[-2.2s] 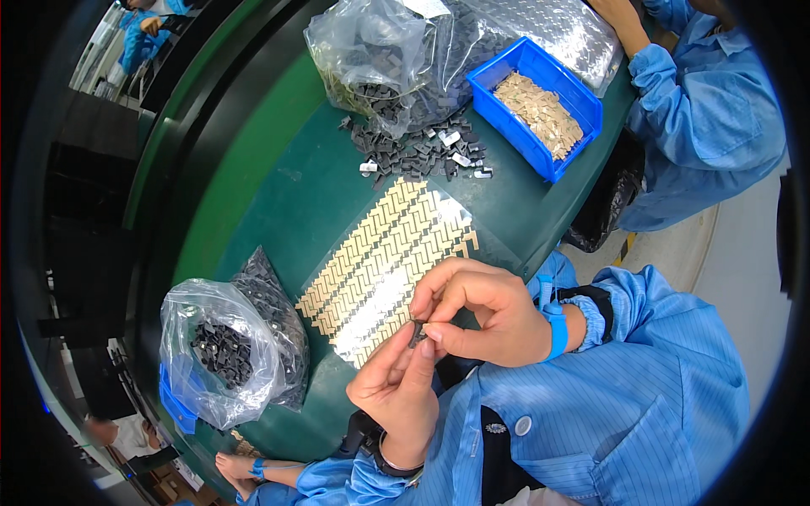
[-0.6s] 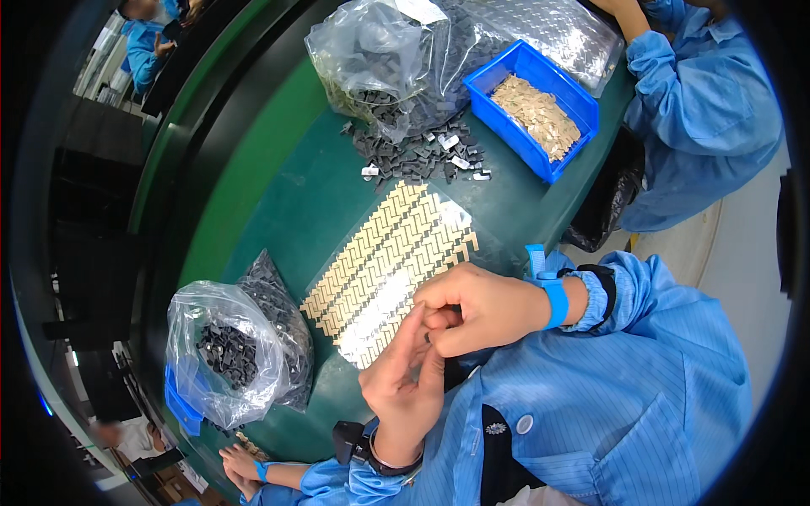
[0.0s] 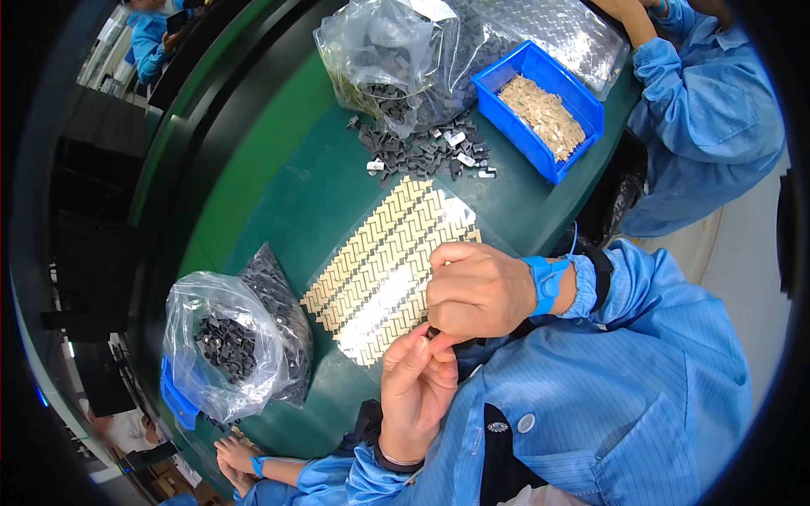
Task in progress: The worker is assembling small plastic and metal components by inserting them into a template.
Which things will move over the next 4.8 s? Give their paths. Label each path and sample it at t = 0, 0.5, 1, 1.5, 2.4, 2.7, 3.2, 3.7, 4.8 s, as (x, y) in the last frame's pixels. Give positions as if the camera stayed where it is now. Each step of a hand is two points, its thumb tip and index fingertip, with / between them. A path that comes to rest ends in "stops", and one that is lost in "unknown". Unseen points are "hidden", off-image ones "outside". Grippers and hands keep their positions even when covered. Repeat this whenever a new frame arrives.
thin black adhesive strip: hidden hidden hidden hidden (436, 341) (441, 341) (448, 342) (423, 333) (424, 329)
left hand: (412, 348)/(421, 326) (199, 404)/(181, 399) (438, 318)/(420, 286) (436, 316)/(419, 287) (436, 355)/(445, 342) (440, 347)/(442, 336) (445, 350)/(449, 341) (423, 341)/(426, 332) (426, 342)/(421, 331)
right hand: (438, 350)/(452, 314) (456, 309)/(462, 295) (446, 312)/(434, 295) (439, 304)/(436, 293) (465, 352)/(452, 341) (452, 344)/(453, 332) (452, 336)/(460, 326) (448, 333)/(441, 326) (440, 336)/(425, 330)

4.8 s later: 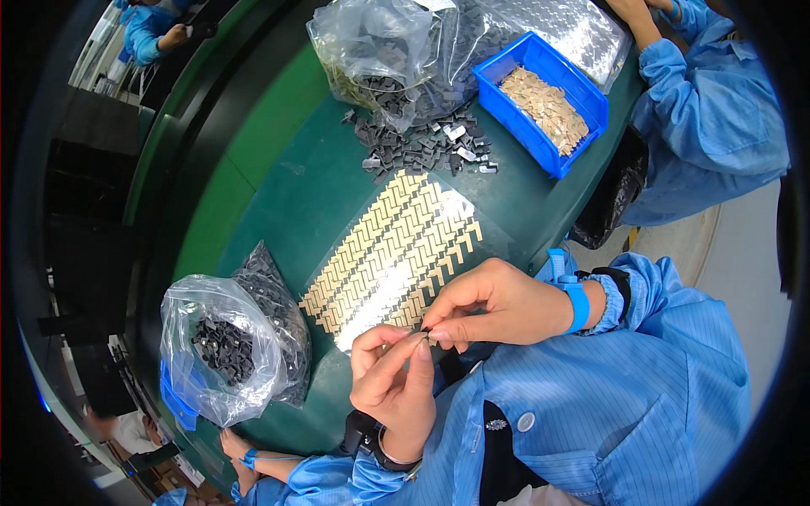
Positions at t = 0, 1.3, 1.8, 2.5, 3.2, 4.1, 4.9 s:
small black plastic part: hidden hidden hidden hidden (391, 202) (434, 314) (420, 322)
thin black adhesive strip: (424, 333) (466, 329) (467, 288) (467, 230) (463, 209) (418, 297) (420, 309)
left hand: (426, 345)/(421, 334) (446, 345)/(466, 338) (443, 286)/(434, 258) (374, 182)/(369, 165) (380, 208)/(381, 199) (432, 331)/(421, 289) (428, 333)/(406, 307)
right hand: (440, 340)/(425, 334) (479, 311)/(474, 303) (478, 257)/(478, 253) (486, 229)/(484, 226) (478, 220)/(472, 210) (452, 316)/(434, 285) (440, 315)/(445, 312)

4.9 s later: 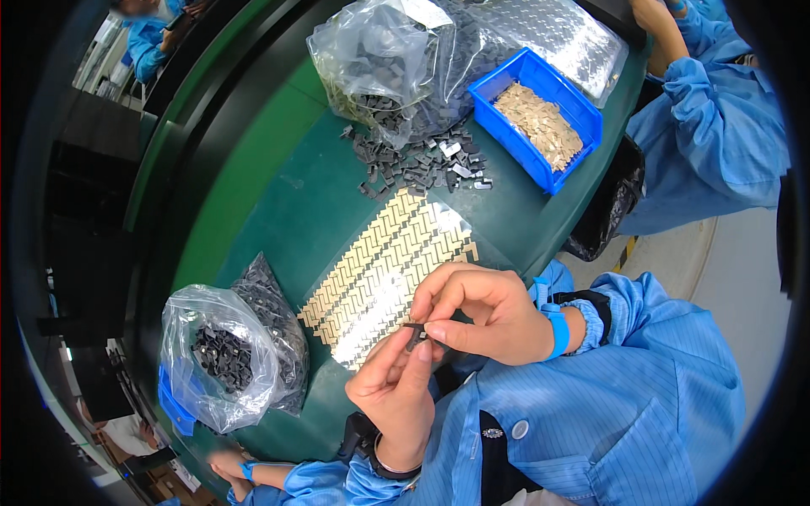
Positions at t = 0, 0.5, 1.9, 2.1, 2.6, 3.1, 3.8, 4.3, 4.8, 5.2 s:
small black plastic part: (415, 339) (417, 341) (411, 334) (412, 336) (414, 342) (425, 346) (426, 335) (238, 420) hidden hidden
left hand: (423, 349)/(402, 323) (429, 351)/(405, 326) (408, 347)/(400, 325) (409, 350)/(401, 328) (415, 358)/(400, 331) (433, 355)/(413, 314) (408, 349)/(415, 324) (244, 435)/(226, 417) (417, 346)/(398, 314) (420, 335)/(404, 304)
right hand: (434, 333)/(439, 330) (434, 337)/(438, 331) (429, 340)/(433, 332) (430, 343)/(427, 337) (428, 342)/(430, 317) (438, 352)/(440, 345) (427, 344)/(439, 327) (443, 331)/(448, 314) (435, 331)/(420, 318) (431, 321)/(428, 312)

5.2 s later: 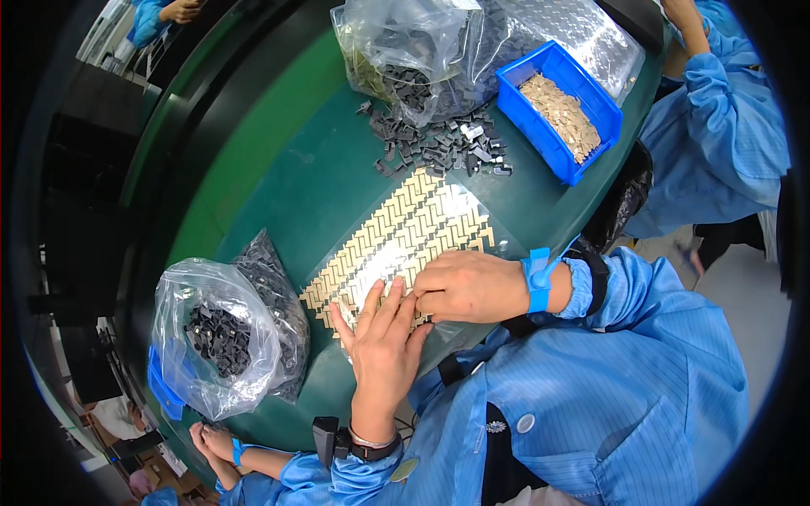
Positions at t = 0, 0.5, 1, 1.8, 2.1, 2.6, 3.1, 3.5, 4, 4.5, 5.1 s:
thin black adhesive strip: hidden (426, 300) (441, 369) (441, 347) (426, 337) (430, 336) (424, 333) (415, 325) (420, 324) (477, 340) (464, 232)
left hand: (425, 329)/(411, 295) (432, 331)/(417, 297) (420, 375)/(452, 358) (443, 351)/(443, 341) (418, 348)/(431, 339) (425, 344)/(423, 326) (426, 343)/(420, 329) (409, 337)/(413, 321) (416, 336)/(411, 324) (458, 357)/(477, 355) (403, 237)/(387, 203)
right hand: (439, 314)/(436, 305) (444, 306)/(442, 296) (475, 367)/(456, 366) (453, 349)/(457, 338) (457, 334)/(447, 326) (450, 342)/(442, 332) (441, 334)/(427, 336) (450, 318)/(439, 314) (589, 86)/(590, 84) (483, 335)/(477, 329) (488, 238)/(487, 232)

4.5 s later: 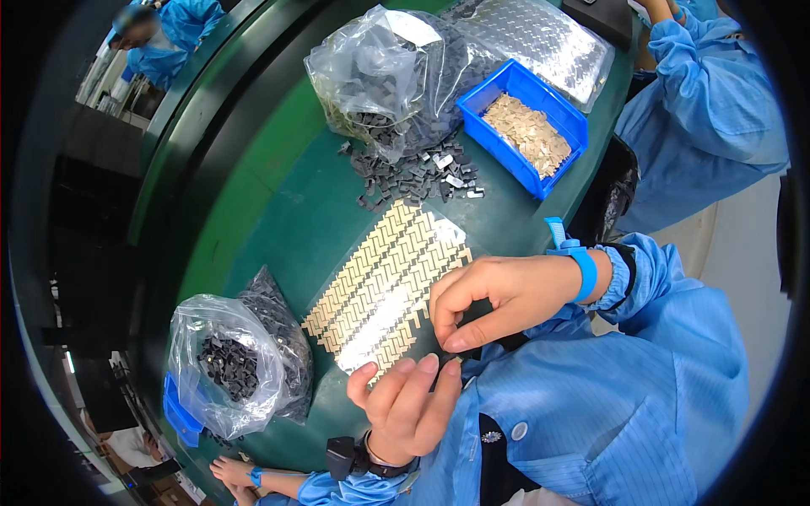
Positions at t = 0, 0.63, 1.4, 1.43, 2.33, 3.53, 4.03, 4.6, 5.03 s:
thin black adhesive strip: (456, 357) (435, 260) hidden hidden (459, 263) (420, 318) (419, 321) (412, 320) (413, 326)
left hand: (441, 374)/(455, 371) (384, 268)/(365, 240) (389, 205)/(389, 203) (389, 206)/(388, 205) (358, 214)/(357, 195) (414, 361)/(405, 328) (429, 351)/(411, 323) (423, 346)/(402, 320) (426, 352)/(406, 326)
right hand: (455, 352)/(453, 347) (457, 263)/(458, 258) (489, 240)/(496, 240) (487, 243)/(494, 242) (476, 265)/(475, 260) (441, 319)/(433, 314) (437, 329)/(436, 325) (430, 325)/(431, 329) (428, 340)/(435, 333)

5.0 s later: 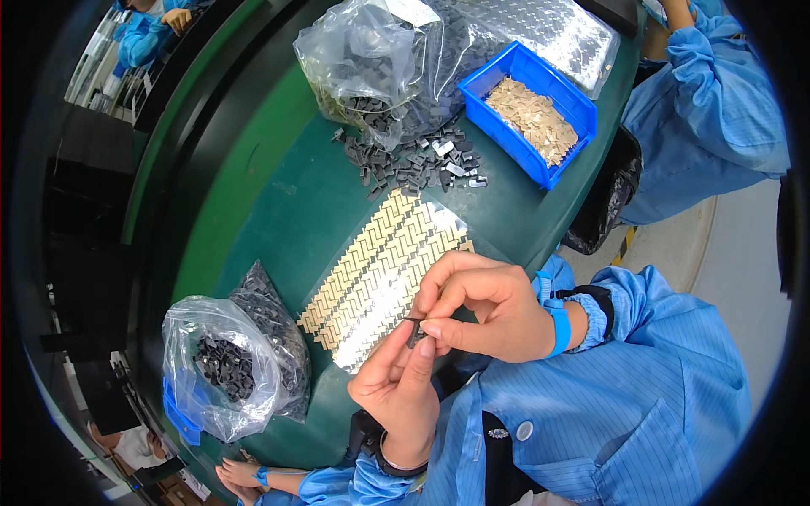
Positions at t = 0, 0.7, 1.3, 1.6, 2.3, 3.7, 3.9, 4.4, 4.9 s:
small black plastic part: (416, 334) (413, 330) (412, 332) (415, 331) (426, 350) (237, 441) hidden hidden hidden
left hand: (428, 347)/(406, 320) (409, 350)/(400, 324) (413, 347)/(400, 324) (421, 345)/(400, 317) (425, 362)/(392, 325) (250, 452)/(231, 435) (202, 435)/(181, 423) (400, 364)/(374, 333) (413, 354)/(389, 318)
right hand: (430, 335)/(437, 328) (427, 343)/(432, 334) (432, 341)/(434, 332) (435, 337)/(435, 326) (440, 356)/(435, 345) outside/(465, 495) outside (508, 458)/(485, 468) (426, 341)/(419, 331)

